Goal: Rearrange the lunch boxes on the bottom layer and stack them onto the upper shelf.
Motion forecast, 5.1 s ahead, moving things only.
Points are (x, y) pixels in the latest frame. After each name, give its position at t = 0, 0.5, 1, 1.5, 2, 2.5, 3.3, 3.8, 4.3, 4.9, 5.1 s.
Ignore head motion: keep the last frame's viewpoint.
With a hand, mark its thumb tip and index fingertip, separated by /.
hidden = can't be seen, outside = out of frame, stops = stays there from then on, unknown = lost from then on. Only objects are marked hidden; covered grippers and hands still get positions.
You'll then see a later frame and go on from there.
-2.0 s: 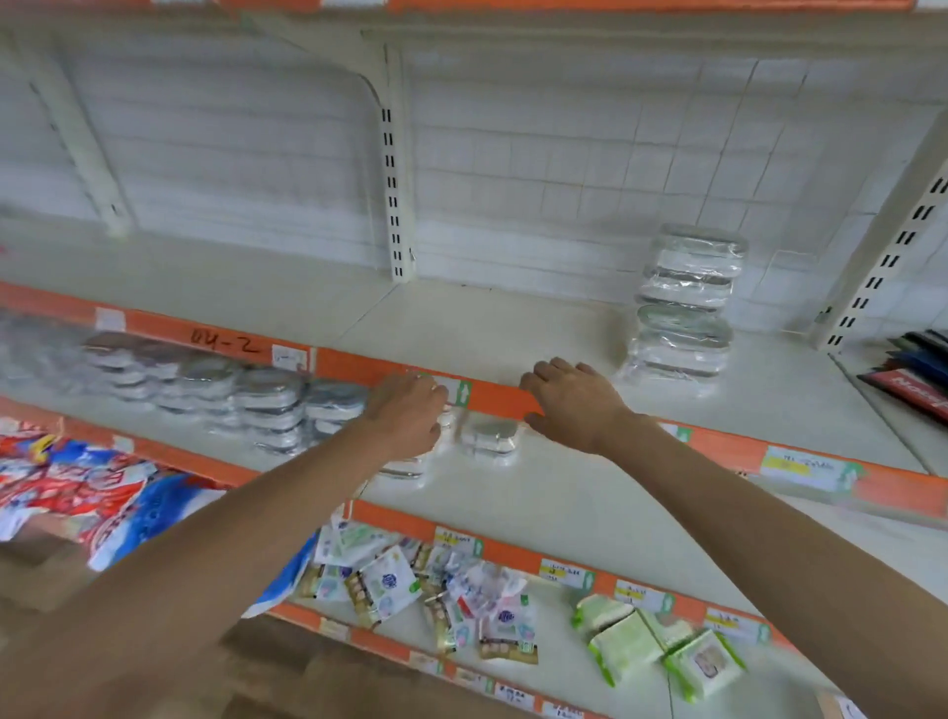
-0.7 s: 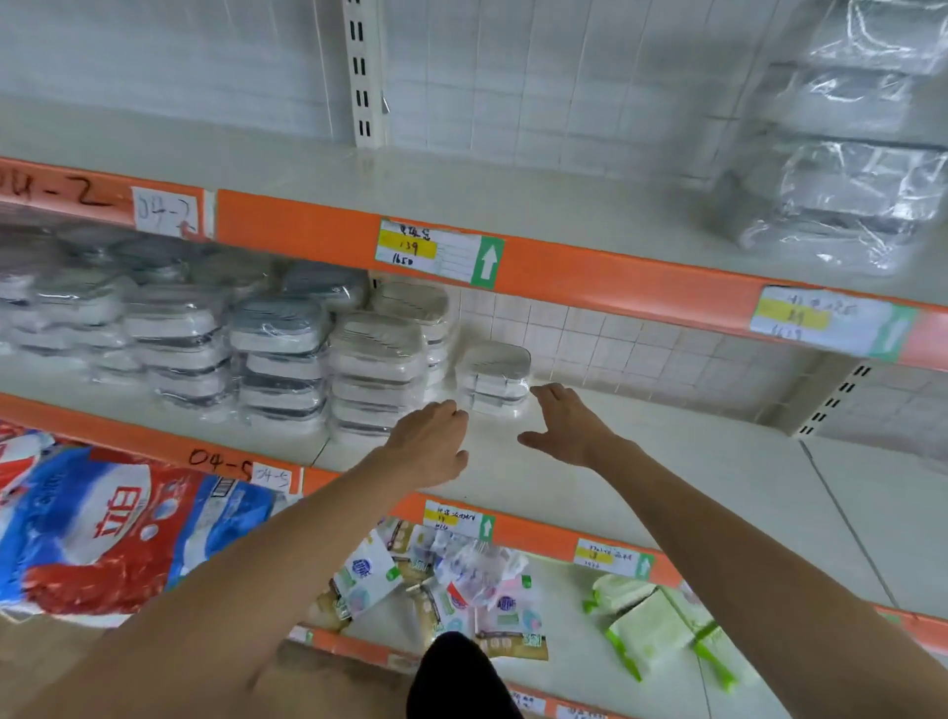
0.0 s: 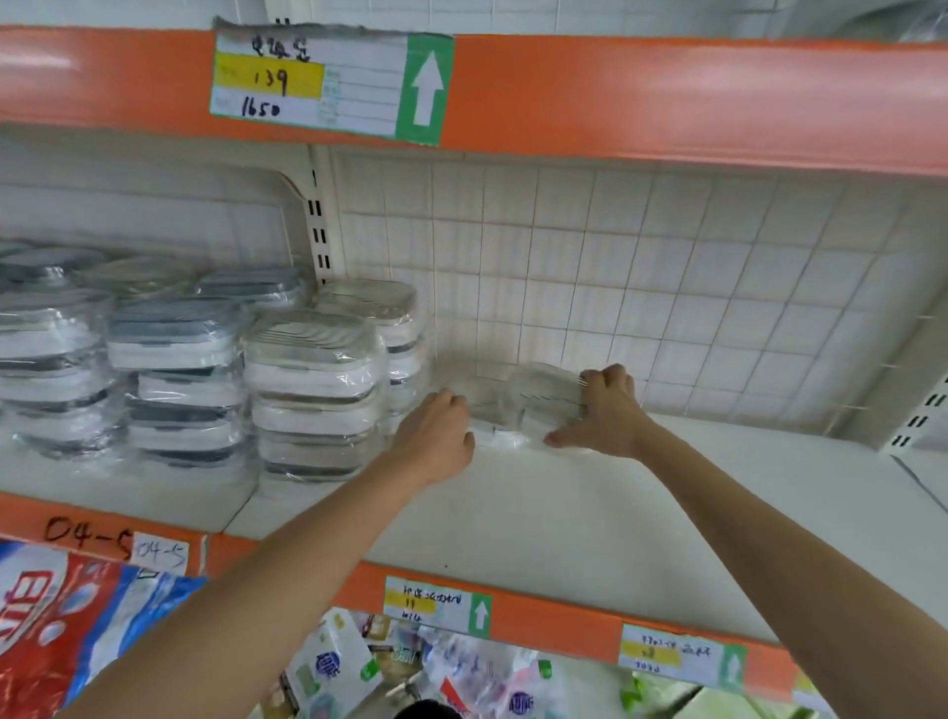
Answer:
plastic-wrapped lunch box with grey-green lid: (544, 402) (634, 468) (624, 470) (639, 564) hidden hidden outside outside outside outside outside
plastic-wrapped lunch box with grey-green lid: (480, 411) (530, 448) (532, 468) (486, 559) hidden outside outside outside outside outside outside
left hand: (474, 425)/(462, 405) (544, 482)/(518, 422) (546, 519)/(512, 442) (498, 655)/(457, 506) unknown
right hand: (541, 438)/(579, 379) (616, 498)/(671, 447) (600, 509)/(663, 464) (600, 635)/(697, 544) unknown

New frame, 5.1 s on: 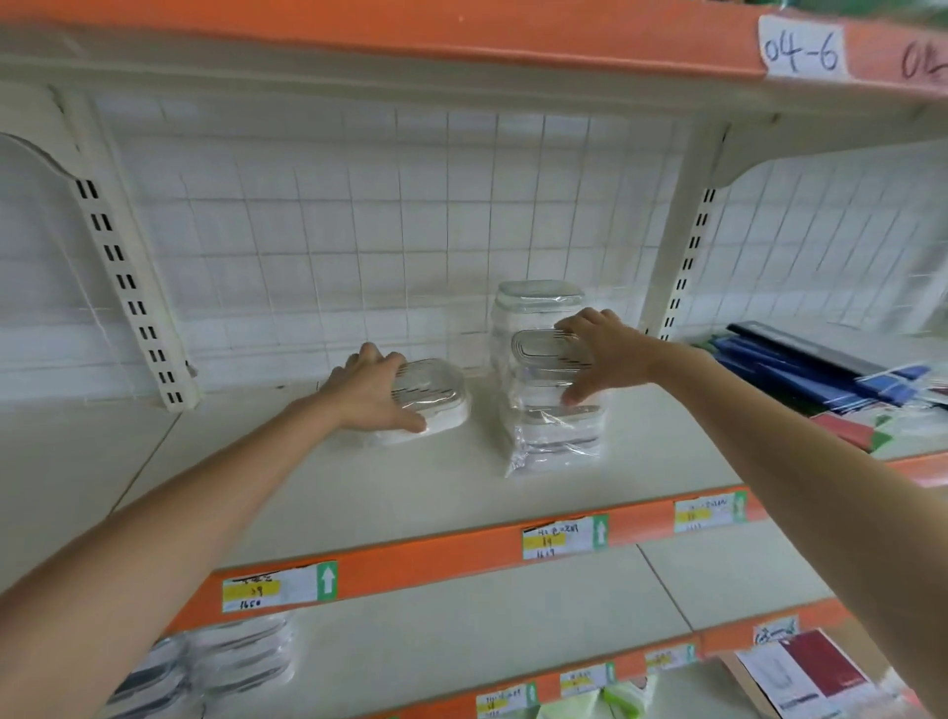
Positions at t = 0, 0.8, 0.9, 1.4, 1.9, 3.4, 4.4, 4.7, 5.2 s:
plastic-wrapped lunch box with grey-green lid: (554, 368) (575, 388) (575, 388) (575, 388) (568, 396) (570, 387) stops
plastic-wrapped lunch box with grey-green lid: (424, 396) (556, 323) (567, 333) (560, 345) (568, 343) stops
left hand: (426, 427)/(410, 372) (560, 348)/(535, 290) (572, 358)/(552, 300) (548, 392)/(526, 341) (566, 428)/(523, 405) (358, 616)/(360, 565) outside outside/(163, 713) (189, 699)/(176, 670)
right hand: (557, 402)/(553, 322) (609, 378)/(608, 307) (612, 385)/(613, 318) (590, 375)/(588, 308) (590, 425)/(593, 381) (520, 591)/(506, 539) outside/(244, 694) (237, 686)/(245, 598) (239, 656)/(251, 567)

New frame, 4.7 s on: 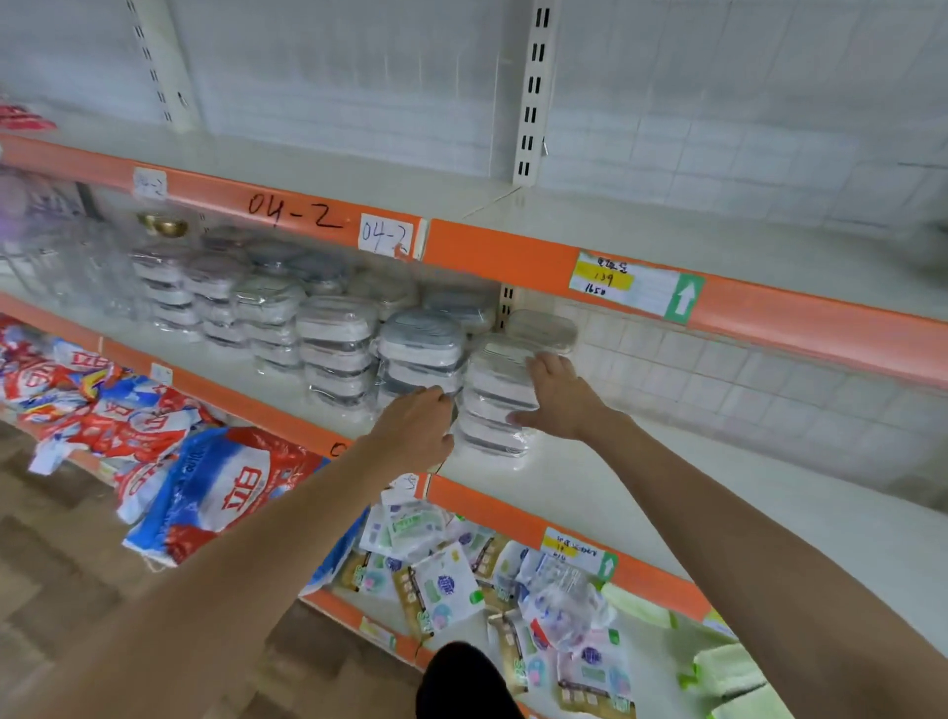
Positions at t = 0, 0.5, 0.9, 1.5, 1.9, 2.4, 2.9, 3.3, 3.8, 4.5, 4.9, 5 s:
plastic-wrapped lunch box with grey-green lid: (507, 368) (510, 370) (603, 440) (584, 483) (602, 530) (689, 325) (737, 195) (704, 197) (711, 214) (753, 226) (792, 227) (795, 227)
plastic-wrapped lunch box with grey-green lid: (496, 406) (496, 406) (511, 395) (508, 421) (481, 471) (509, 269) (578, 147) (641, 150) (727, 185) (768, 194) (807, 194) (810, 192)
left hand: (452, 427)/(448, 404) (465, 409)/(460, 385) (522, 433)/(518, 362) (510, 464)/(513, 380) (481, 533)/(483, 409) (530, 330)/(499, 185) (622, 166)/(568, 95) (670, 164)/(638, 102) (753, 195)/(744, 130) (756, 204)/(742, 156) (800, 205)/(777, 161) (799, 201)/(772, 162)
right hand: (505, 416)/(528, 356) (506, 403)/(532, 342) (590, 477)/(627, 408) (571, 519)/(609, 453) (593, 593)/(627, 478) (691, 428)/(713, 278) (721, 249)/(742, 179) (706, 238)/(723, 171) (798, 200)/(782, 135) (797, 220)/(811, 145) (847, 222)/(859, 153) (849, 218)/(858, 151)

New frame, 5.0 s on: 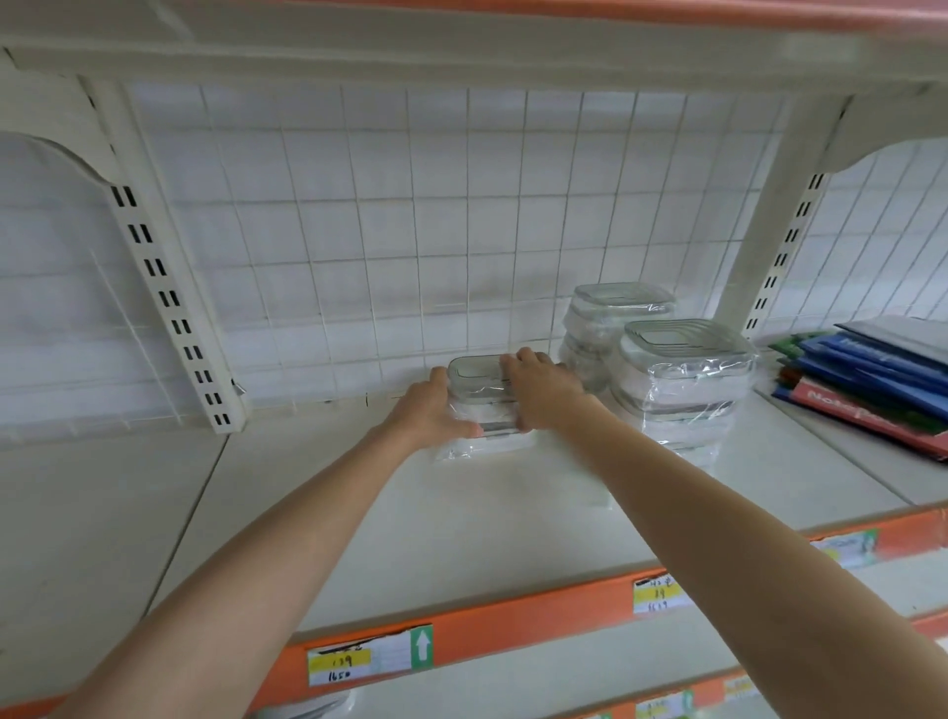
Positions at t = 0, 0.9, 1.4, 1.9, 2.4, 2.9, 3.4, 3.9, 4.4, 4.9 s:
plastic-wrapped lunch box with grey-green lid: (304, 679) (304, 679) (304, 679) (304, 679) (304, 679) (316, 687) (407, 679) outside outside (414, 687)
plastic-wrapped lunch box with grey-green lid: (312, 716) (312, 716) (312, 716) (312, 716) (312, 716) (312, 716) (324, 685) outside outside outside
left hand: (482, 430)/(453, 381) (265, 616)/(253, 594) outside outside outside outside outside/(318, 634) outside outside outside/(237, 615)
right hand: (520, 423)/(506, 360) (400, 565)/(376, 531) outside outside outside/(314, 668) outside/(334, 632) (411, 718)/(419, 637) outside outside outside/(439, 585)

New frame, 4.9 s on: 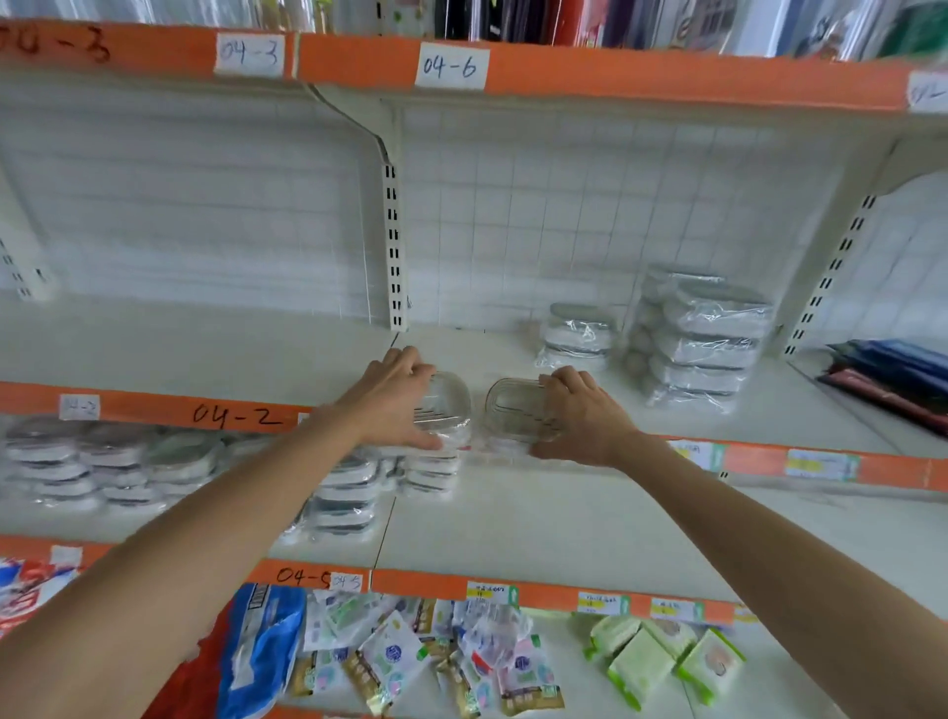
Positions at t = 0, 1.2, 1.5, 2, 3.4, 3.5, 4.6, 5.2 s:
plastic-wrapped lunch box with grey-green lid: (518, 414) (581, 308) stops
plastic-wrapped lunch box with grey-green lid: (438, 409) (570, 265) (594, 276) stops
plastic-wrapped lunch box with grey-green lid: (431, 444) (431, 444) (431, 444) (431, 444) (431, 444) (431, 444) (431, 444) (468, 450)
left hand: (449, 442)/(438, 366) (582, 276)/(576, 243) (614, 286)/(604, 258) (570, 289)/(572, 260) (366, 456)/(360, 441) (346, 494)/(341, 476) (408, 491)/(405, 469) (433, 472)/(414, 425)
right hand: (526, 448)/(536, 379) (615, 292)/(608, 248) (640, 286)/(629, 249) (596, 286)/(591, 261) (457, 445)/(444, 418) (450, 482)/(433, 450) (445, 484)/(452, 440) (461, 470)/(482, 434)

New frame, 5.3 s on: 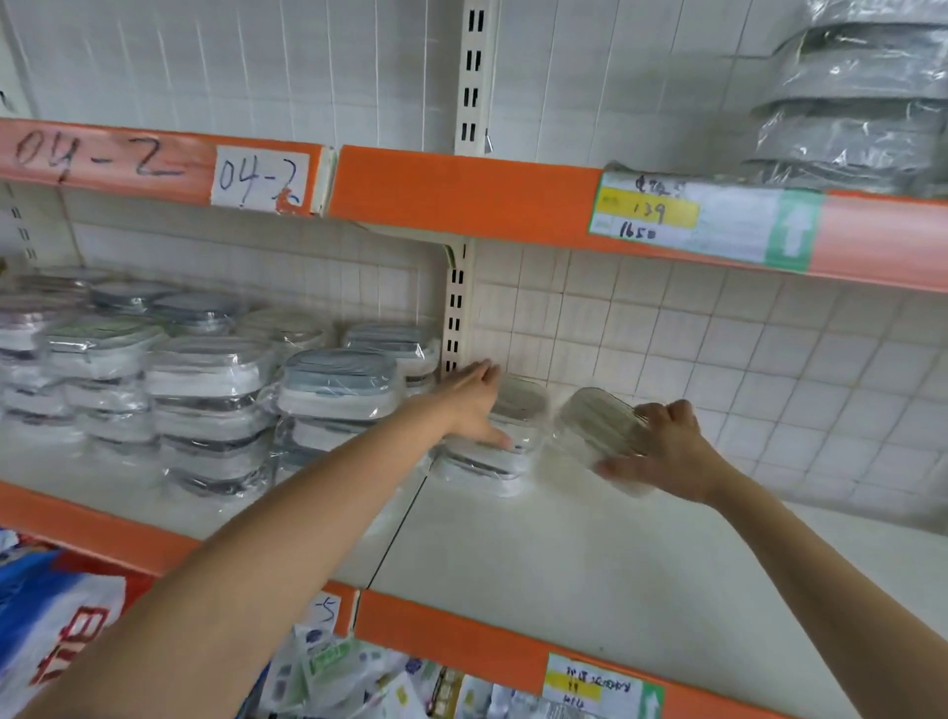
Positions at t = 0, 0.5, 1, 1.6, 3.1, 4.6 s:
plastic-wrapped lunch box with grey-green lid: (604, 430) (622, 500) (576, 550) (507, 416) (860, 132) outside
plastic-wrapped lunch box with grey-green lid: (502, 411) (519, 435) (457, 547) (77, 281) outside (939, 87)
left hand: (514, 444)/(497, 358) (524, 478)/(518, 396) (461, 621)/(455, 489) (21, 492)/(186, 201) outside (931, 119)/(805, 108)
right hand: (587, 470)/(628, 417) (610, 539)/(653, 483) (564, 611)/(613, 536) (515, 648)/(592, 377) (933, 125)/(909, 52) outside/(925, 47)

